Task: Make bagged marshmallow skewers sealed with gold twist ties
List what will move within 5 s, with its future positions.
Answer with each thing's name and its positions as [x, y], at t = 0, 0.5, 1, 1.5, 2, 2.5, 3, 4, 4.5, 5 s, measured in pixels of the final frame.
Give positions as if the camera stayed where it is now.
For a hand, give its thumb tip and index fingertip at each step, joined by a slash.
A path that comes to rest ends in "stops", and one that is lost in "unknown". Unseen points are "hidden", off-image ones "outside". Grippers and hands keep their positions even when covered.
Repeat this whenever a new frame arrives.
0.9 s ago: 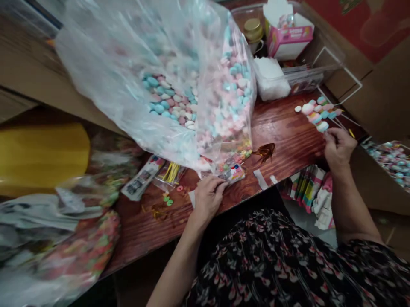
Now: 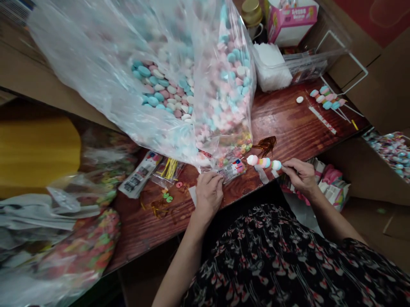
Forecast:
pastel marshmallow skewer: [265, 163] [263, 165] [257, 169] [258, 171] [264, 169] [259, 169] [253, 167] stops
right hand: [283, 169]/[280, 169] [283, 170]/[279, 171] [277, 173]/[274, 173] [280, 170]/[274, 172] [287, 165]/[281, 167] [281, 164]/[276, 166] [272, 159]/[269, 161] [274, 160]/[269, 161] [273, 158]/[269, 161] [271, 160]/[269, 163]

